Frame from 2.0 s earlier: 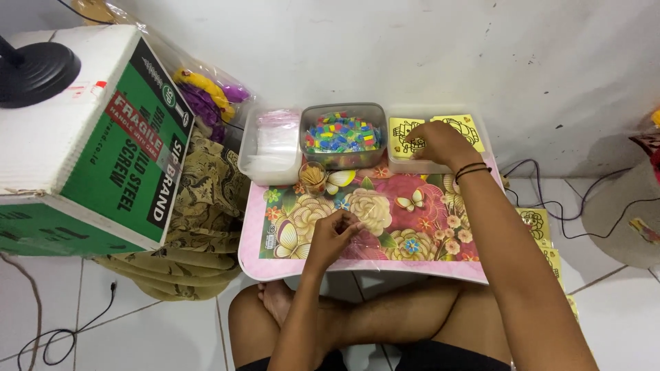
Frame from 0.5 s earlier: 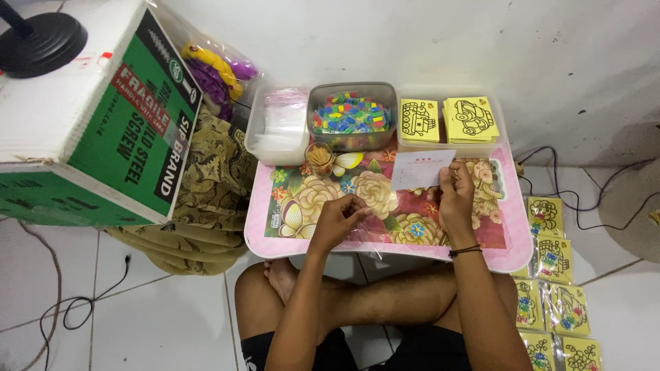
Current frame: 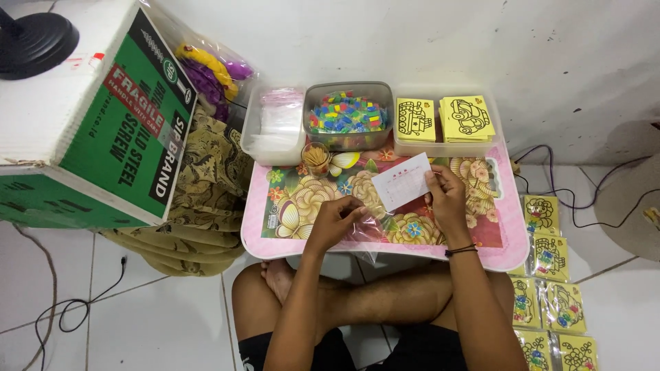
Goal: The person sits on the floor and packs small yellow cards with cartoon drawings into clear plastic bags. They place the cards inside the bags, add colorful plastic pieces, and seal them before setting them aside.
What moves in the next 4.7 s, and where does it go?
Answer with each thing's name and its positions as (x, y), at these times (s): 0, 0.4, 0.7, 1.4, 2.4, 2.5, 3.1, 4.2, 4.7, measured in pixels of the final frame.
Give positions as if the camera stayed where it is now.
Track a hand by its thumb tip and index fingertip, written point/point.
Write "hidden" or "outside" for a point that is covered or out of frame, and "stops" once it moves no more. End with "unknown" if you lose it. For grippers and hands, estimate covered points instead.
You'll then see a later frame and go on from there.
yellow card with tank drawing: (402, 181) (409, 171) (399, 182) (399, 191) (420, 184) (421, 178) (410, 186) (389, 185) (379, 186)
clear plastic bag: (366, 229) (370, 227) (370, 225) (367, 226) (366, 193) (368, 190) (369, 194) (380, 186) (382, 187)
left hand: (367, 211)/(365, 212) (368, 214)/(365, 214) (368, 214)/(368, 214) (367, 213)/(369, 195) (331, 187)/(356, 187) (333, 187)/(353, 183) (323, 188)/(357, 188) (355, 199)/(356, 191) (357, 201)/(353, 192)
right hand: (428, 170)/(424, 168) (431, 168)/(427, 167) (423, 174)/(423, 174) (423, 176)/(419, 176) (433, 185)/(433, 181) (433, 186)/(434, 179) (413, 185)/(422, 176) (418, 183)/(421, 169) (409, 189)/(410, 178)

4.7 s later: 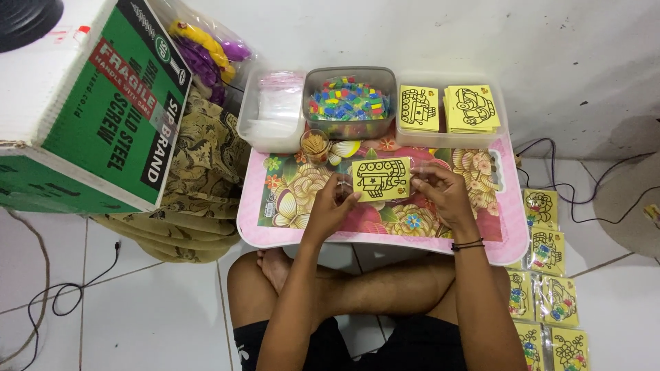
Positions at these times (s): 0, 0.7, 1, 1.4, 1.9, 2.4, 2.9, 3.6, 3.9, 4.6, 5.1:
yellow card with tank drawing: (381, 179) (370, 183) (369, 185) (365, 184) (350, 185) (351, 189) (351, 189) (349, 187) (351, 190) (354, 192) (358, 199)
clear plastic bag: (384, 180) (383, 182) (382, 184) (378, 182) (360, 185) (358, 187) (359, 188) (362, 185) (364, 189) (366, 192) (365, 197)
small bunch of colorful plastic pieces: hidden hidden hidden hidden hidden (368, 96) (381, 92) (405, 180) (383, 179) (371, 180) (358, 186)
left hand: (358, 194)/(354, 185) (359, 193)/(354, 179) (352, 187)/(355, 180) (348, 185)/(349, 172) (332, 185)/(335, 171) (333, 188)/(338, 179) (331, 187)/(337, 179) (329, 185)/(332, 177) (332, 189)/(335, 178) (333, 191)/(337, 181) (341, 199)/(341, 190)
right hand: (412, 183)/(413, 171) (412, 190)/(408, 173) (417, 178)/(413, 170) (430, 170)/(422, 167) (436, 137)/(444, 124) (376, 113)/(372, 101) (385, 88)/(377, 88) (410, 187)/(410, 179) (394, 182)/(403, 165) (382, 183)/(383, 170) (369, 188)/(378, 184)

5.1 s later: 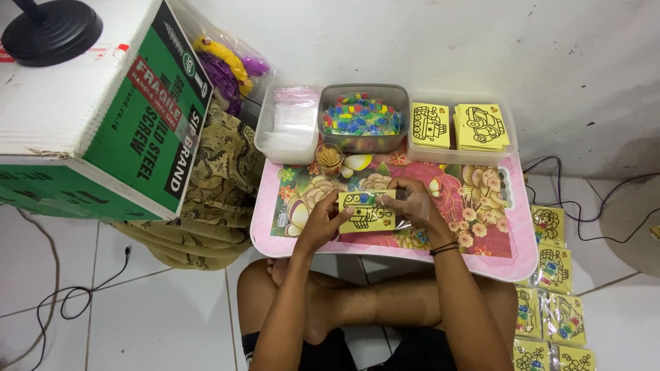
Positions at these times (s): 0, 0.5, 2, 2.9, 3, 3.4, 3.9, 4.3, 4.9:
yellow card with tank drawing: (367, 211) (361, 212) (364, 205) (361, 203) (361, 203) (359, 201) (357, 202) (355, 200) (352, 198)
clear plastic bag: (374, 210) (370, 212) (370, 206) (367, 203) (368, 203) (367, 201) (368, 200) (365, 200) (364, 197)
small bunch of colorful plastic pieces: (367, 199) (360, 201) (347, 193) (352, 190) (352, 190) (350, 189) (347, 189) stops
wooden toothpick: hidden hidden hidden (334, 159) (335, 156) (434, 167) (392, 192) (371, 197) hidden
left hand: (351, 211)/(351, 202) (350, 205)/(349, 205) (345, 199)/(349, 193) (345, 199)/(351, 193) (345, 198)/(349, 197) (342, 197)/(346, 196) (337, 196)/(344, 192) (335, 193)/(344, 188) (343, 200)/(340, 187)
right hand: (378, 201)/(386, 197) (379, 204)/(378, 199) (346, 165)/(336, 158) (339, 162)/(336, 162) (341, 158)/(338, 157) (438, 171)/(440, 166) (389, 197)/(386, 189) (371, 205)/(371, 198) (386, 184)/(380, 182)

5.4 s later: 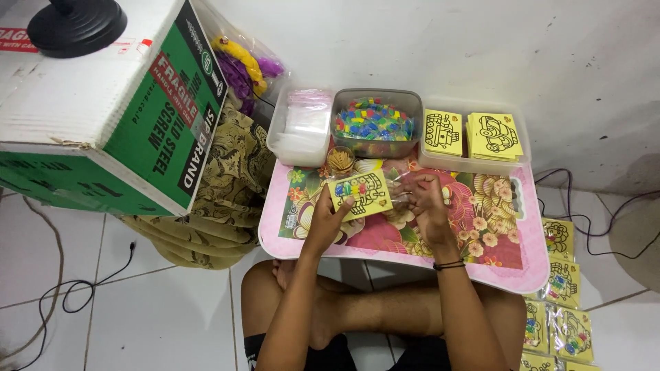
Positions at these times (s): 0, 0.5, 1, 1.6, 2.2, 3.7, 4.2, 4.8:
yellow card with tank drawing: (362, 196) (394, 217) (386, 230) (382, 232) (378, 231) (380, 220) (382, 213) (379, 209)
clear plastic bag: (372, 193) (395, 209) (385, 220) (380, 222) (378, 223) (380, 218) (382, 213) (379, 209)
small bunch of colorful plastic pieces: (352, 190) (395, 229) (392, 239) (388, 242) (381, 242) (385, 230) (386, 223) (383, 220)
left hand: (350, 200)/(347, 189) (360, 207)/(358, 191) (366, 214)/(354, 186) (352, 201)/(340, 182) (359, 212)/(361, 190) (361, 214)/(352, 184) (361, 210)/(362, 197) (358, 211)/(360, 192)
right hand: (421, 188)/(416, 176) (413, 192)/(440, 169) (396, 201)/(411, 176) (392, 205)/(405, 177) (392, 204)/(393, 195) (395, 199)/(407, 176) (396, 199)/(398, 191) (395, 202)/(394, 190)

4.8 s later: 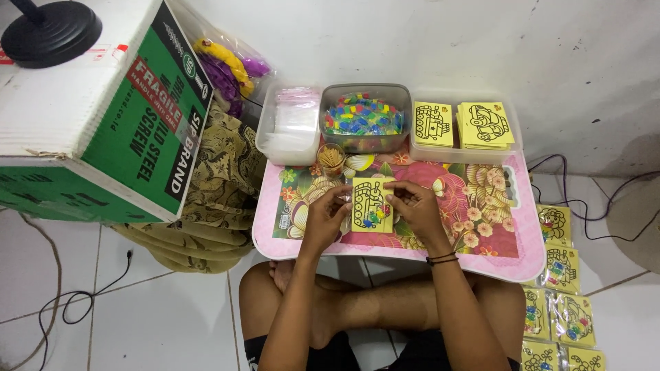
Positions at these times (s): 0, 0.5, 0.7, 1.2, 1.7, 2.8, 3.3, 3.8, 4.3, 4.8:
yellow card with tank drawing: (372, 204) (399, 189) (420, 190) (563, 225) (633, 294) (604, 297) (599, 297) (604, 299) (571, 309) (571, 309)
clear plastic bag: (372, 204) (397, 189) (418, 189) (560, 224) (630, 293) (601, 296) (598, 297) (602, 299) (570, 309) (570, 309)
small bunch of colorful plastic pieces: (376, 215) (401, 201) (418, 201) (527, 241) (608, 309) hidden hidden hidden hidden hidden
right hand: (388, 196)/(387, 185) (410, 182)/(408, 170) (423, 186)/(422, 173) (528, 225)/(534, 215) (614, 296)/(612, 286) (556, 298)/(586, 283) (556, 297)/(581, 286) (580, 302)/(598, 287) (579, 295)/(579, 282) (483, 145)/(485, 137)

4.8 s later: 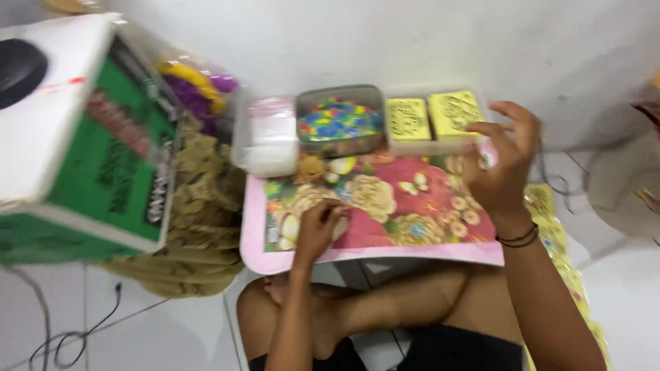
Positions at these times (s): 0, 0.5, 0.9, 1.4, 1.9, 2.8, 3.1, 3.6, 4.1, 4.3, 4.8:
clear plastic bag: hidden (265, 129) (262, 139) (318, 187) (353, 229) (360, 207) (361, 210) (355, 207) stops
left hand: (340, 209)/(346, 207) (337, 212)/(342, 208) (335, 214)/(340, 210) (331, 214)/(338, 210) (336, 225)/(344, 204) (348, 217)/(346, 205) stops
right hand: (462, 140)/(463, 132) (275, 152)/(266, 137) (266, 151)/(263, 146) (335, 205)/(332, 204) (370, 253)/(369, 252) (371, 197)/(377, 189) (372, 193)/(378, 198) (437, 155)/(435, 158) (439, 136)/(455, 123) (441, 135)/(452, 120) (452, 132)/(450, 121)

